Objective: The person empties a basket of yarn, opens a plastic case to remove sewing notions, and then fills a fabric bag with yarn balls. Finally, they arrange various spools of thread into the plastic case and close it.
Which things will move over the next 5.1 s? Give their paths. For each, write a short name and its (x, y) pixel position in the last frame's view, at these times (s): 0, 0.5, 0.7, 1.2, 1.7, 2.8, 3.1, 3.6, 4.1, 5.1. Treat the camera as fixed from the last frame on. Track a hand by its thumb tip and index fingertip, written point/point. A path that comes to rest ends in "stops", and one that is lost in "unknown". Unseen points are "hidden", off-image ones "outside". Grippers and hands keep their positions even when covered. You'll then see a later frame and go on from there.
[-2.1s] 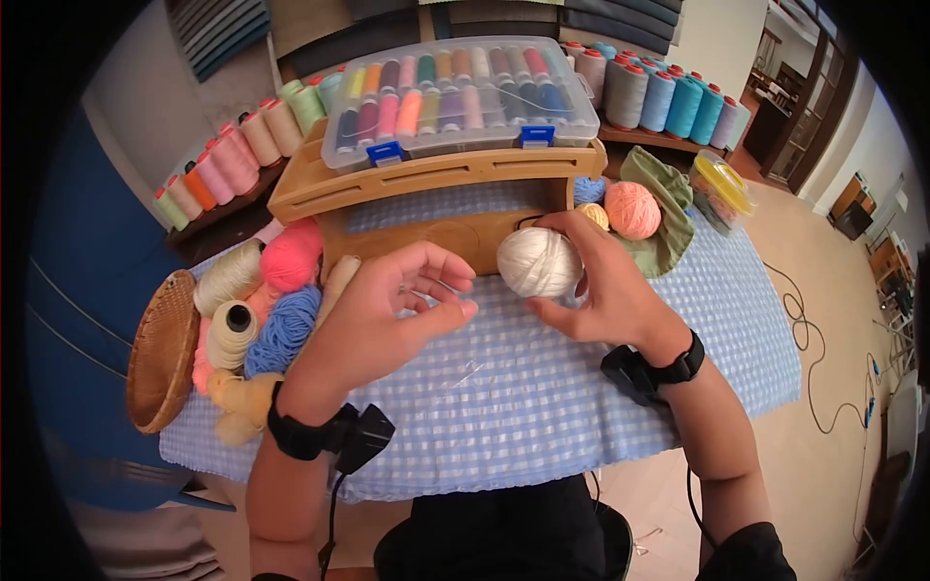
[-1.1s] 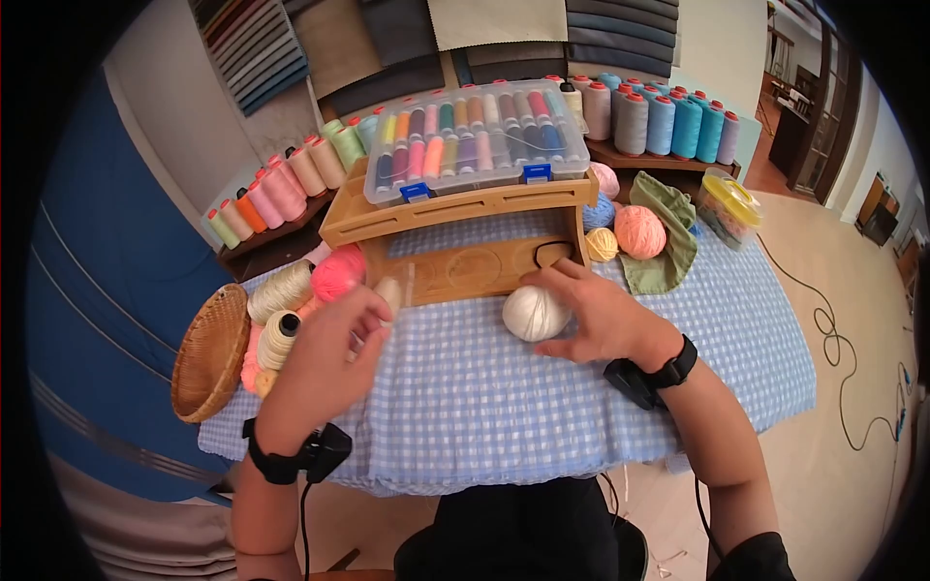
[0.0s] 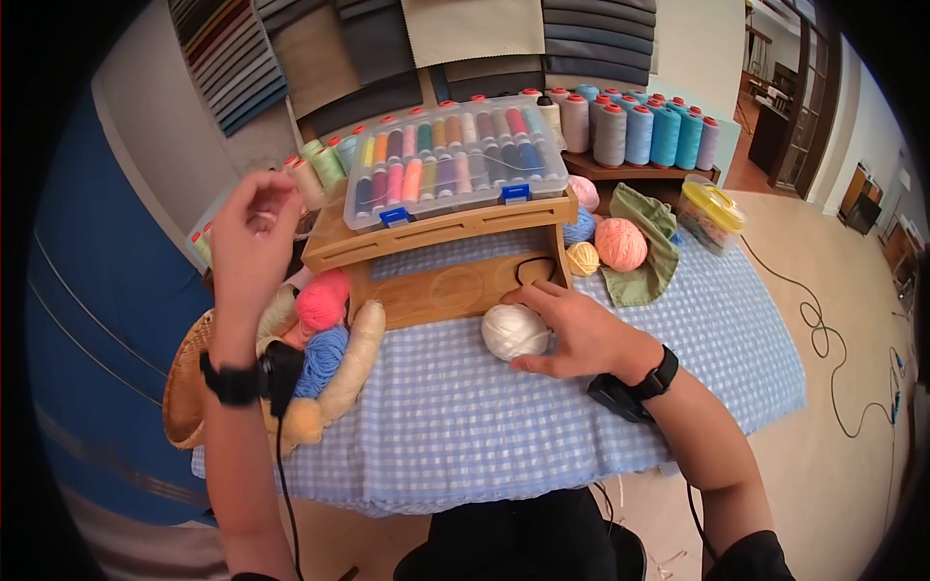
white yarn ball: (516, 331) (508, 342) (509, 342) (482, 335) (479, 329) (481, 331) (481, 330) (468, 332) (460, 334) (429, 343)
green fabric drawstring bag: (647, 247) (647, 247) (647, 247) (661, 234) (655, 202) (678, 210) (681, 207) (570, 236) (502, 297) (488, 272)
left hand: (300, 207)/(295, 190) (520, 370)/(509, 308) (522, 362)/(508, 309) (509, 358)/(483, 313) (493, 347)/(476, 301) (497, 354)/(479, 301) (498, 355)/(478, 298) (494, 343)/(463, 296) (458, 320)/(443, 300) (456, 244)/(446, 155)
right hand: (523, 362)/(512, 300) (538, 353)/(527, 296) (622, 220)/(634, 204) (711, 184)/(715, 194) (694, 185)/(701, 180) (721, 187)/(720, 183) (724, 192)/(722, 184) (563, 291)/(573, 248) (504, 345)/(508, 320) (468, 165)/(435, 148)

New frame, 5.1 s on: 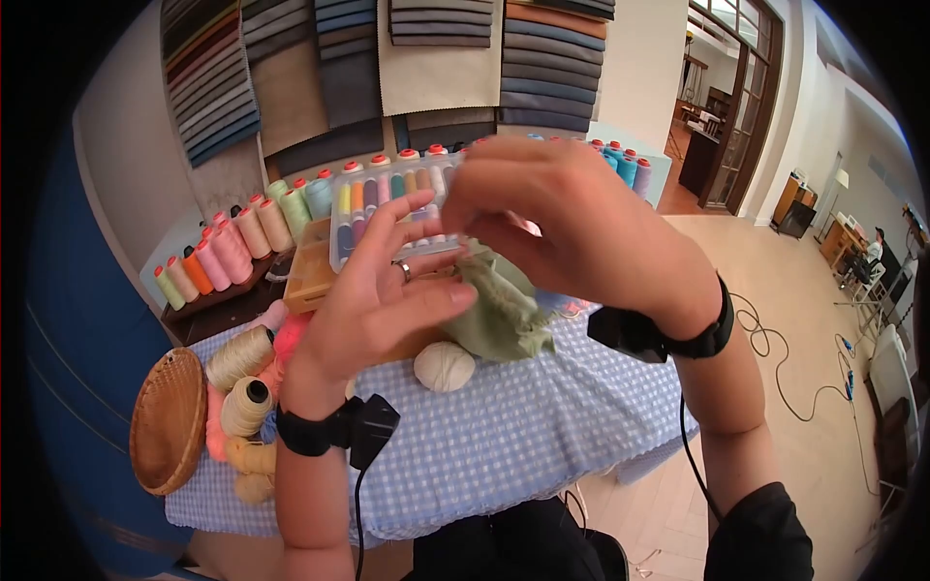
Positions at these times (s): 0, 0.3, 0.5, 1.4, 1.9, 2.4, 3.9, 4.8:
white yarn ball: (443, 366) hidden hidden hidden (473, 325) (427, 295) hidden hidden
green fabric drawstring bag: (497, 308) (464, 383) (427, 398) (394, 361) (380, 346) (381, 350) (423, 329) (428, 355)
left hand: (466, 288)/(449, 215) (461, 277)/(465, 259) (448, 290)/(447, 315) (334, 266)/(351, 265) (362, 274)/(357, 284) (383, 242)/(383, 245) (356, 229)/(352, 203) (391, 265)/(380, 222)
right hand: (483, 231)/(463, 217) (420, 188)/(374, 189) (468, 193)/(436, 183) (472, 373)/(439, 345) (501, 362)/(460, 317) (447, 319)/(419, 287) (512, 399)/(513, 379) (569, 295)/(580, 275)

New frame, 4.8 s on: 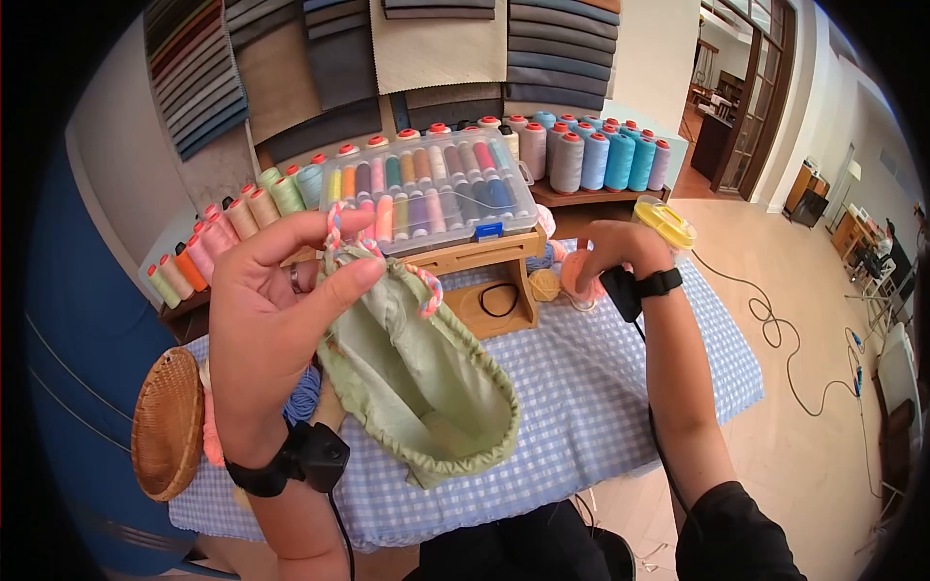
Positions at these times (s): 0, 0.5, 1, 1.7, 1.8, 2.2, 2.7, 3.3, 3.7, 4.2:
green fabric drawstring bag: (421, 378) (426, 372) (426, 405) (432, 349) (430, 349) (456, 305) (482, 418) (492, 390) (539, 480) (497, 360)
large peach yarn ball: (581, 275) (634, 181) (434, 321) (436, 340) (430, 349) (429, 320) (462, 423) (440, 401) hidden hidden
left hand: (373, 271)/(360, 216) (372, 274)/(366, 212) (381, 253)/(373, 203) (394, 257)/(389, 211) (383, 249)/(381, 209) (356, 250)/(364, 208) (371, 427)/(406, 428) (364, 450)/(395, 423) (452, 576)/(454, 565) (399, 412)/(395, 403)
right hand: (585, 289)/(596, 266) (694, 237)/(601, 118) (462, 395)/(433, 257) (457, 319)/(477, 274) (453, 338)/(493, 297) (553, 322)/(545, 301) (592, 431)/(593, 410) (619, 359)/(604, 379) (664, 478)/(645, 473) (634, 305)/(610, 327)

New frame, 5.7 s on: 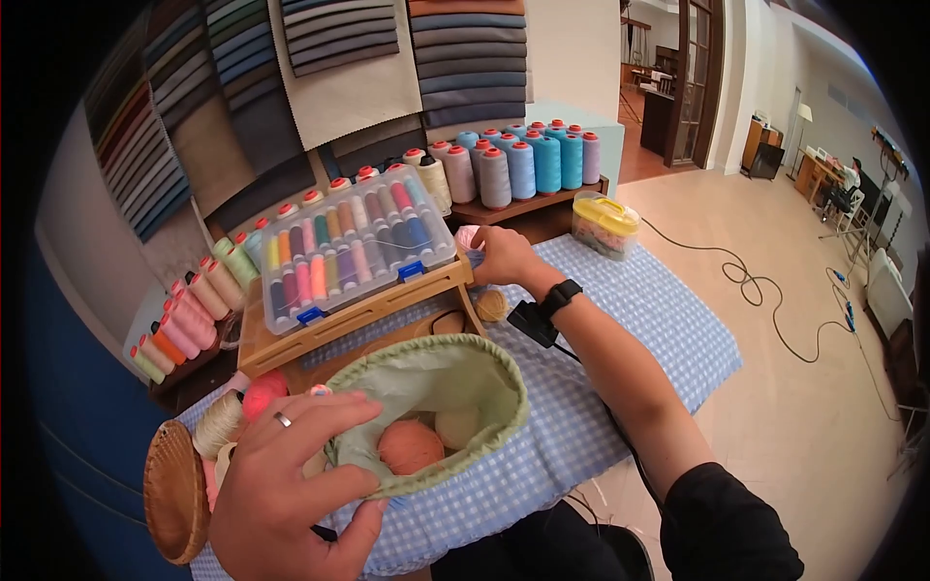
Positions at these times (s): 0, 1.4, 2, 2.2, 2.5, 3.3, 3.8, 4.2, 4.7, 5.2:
green fabric drawstring bag: (429, 411) (416, 450) (400, 425) (418, 427) (419, 433) (431, 438) (427, 439) (420, 432) (396, 460) (392, 444)
large peach yarn ball: (411, 447) (392, 453) (381, 450) (393, 450) (396, 458) (406, 461) (396, 462) (386, 459) hidden hidden
blue yarn ball: (478, 259) (430, 475) (431, 450) (440, 458) (445, 466) (456, 469) (448, 469) (435, 465) (429, 463) (424, 462)
pale pink yarn ball: (466, 238) (466, 238) (466, 238) (466, 238) (475, 243) (470, 260) (485, 192) (471, 219) (419, 475) (396, 435)
left hand: (364, 507)/(356, 489) (376, 541)/(366, 532) (363, 525)/(357, 504) (365, 518)/(359, 501) (371, 528)/(359, 518) (379, 536)/(378, 521) (369, 524)/(363, 508) (370, 513)/(364, 495) (372, 545)/(364, 522) (357, 535)/(346, 530)
right hand: (467, 280)/(479, 251) (510, 483)/(482, 434) (527, 433)/(530, 411) (485, 221)/(486, 223) (473, 263)/(474, 221) (467, 279)/(466, 238) (483, 208)/(484, 168) (515, 226)/(435, 159) (446, 528)/(380, 428) (436, 484)/(410, 411)

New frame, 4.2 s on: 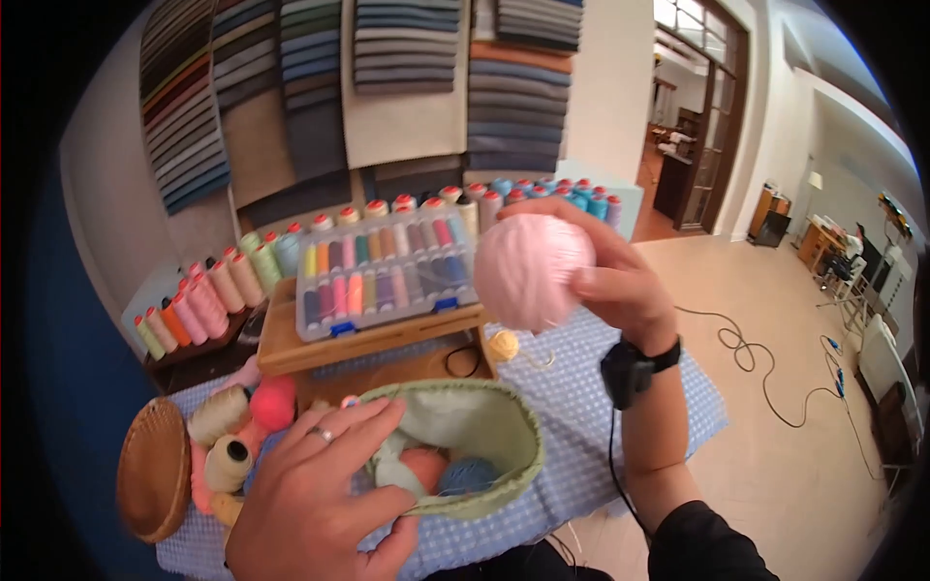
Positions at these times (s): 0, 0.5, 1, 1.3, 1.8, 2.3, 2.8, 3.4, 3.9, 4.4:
green fabric drawstring bag: (458, 447) (431, 471) (430, 456) (454, 459) (437, 444) (435, 422) (463, 453) (454, 433) (461, 466) (470, 455)
large peach yarn ball: (423, 469) hidden hidden hidden hidden hidden hidden hidden (451, 471) hidden
blue yarn ball: (468, 478) (463, 476) (459, 474) (449, 491) (455, 472) hidden hidden hidden (466, 448) (458, 447)
pale pink yarn ball: (533, 272) (447, 486) (426, 450) (457, 443) hidden hidden hidden (412, 434) (426, 459) (428, 456)
left hand: (399, 518)/(398, 500) (396, 549)/(395, 526) (386, 537)/(378, 531) (419, 545)/(407, 537) (413, 546)/(409, 528) (371, 415)/(364, 392) (442, 481)/(440, 440) (393, 483)/(374, 464) (437, 550)/(440, 538) (437, 497)/(432, 489)
right hand: (574, 284)/(506, 212) (478, 533)/(423, 440) (464, 496)/(449, 429) (492, 498)/(492, 479) (513, 486)/(493, 480) (510, 378)/(471, 369) (535, 444)/(527, 451) (530, 355)/(512, 355) (554, 455)/(556, 448) (531, 345)/(523, 340)

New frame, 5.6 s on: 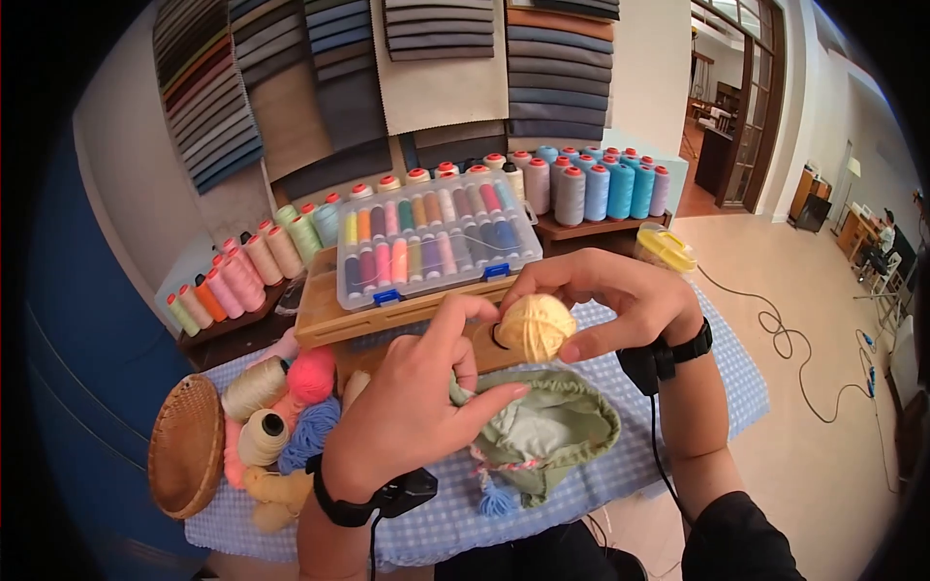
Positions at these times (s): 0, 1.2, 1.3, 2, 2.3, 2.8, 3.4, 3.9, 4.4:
green fabric drawstring bag: (541, 431) (537, 426) (536, 425) (527, 425) (519, 433) (518, 432) (523, 436) (517, 436) (523, 455)
small yellow yarn ball: (536, 327) (470, 329) (465, 326) (451, 308) (446, 316) (433, 303) (433, 296) (427, 286) (495, 384)
left hand: (512, 395)/(493, 324) (507, 372)/(489, 293) (504, 369)/(484, 292) (492, 345)/(468, 281) (489, 351)/(469, 296) (473, 339)/(454, 290) (456, 313)/(461, 282) (445, 292)/(453, 274) (505, 408)/(501, 356)
right hand: (558, 356)/(512, 318) (498, 365)/(494, 373) (505, 369)/(504, 377) (549, 360)/(548, 367) (558, 342)/(560, 342) (640, 311)/(634, 316) (473, 361)/(464, 370) (513, 356)/(533, 369) (560, 382)/(568, 381)

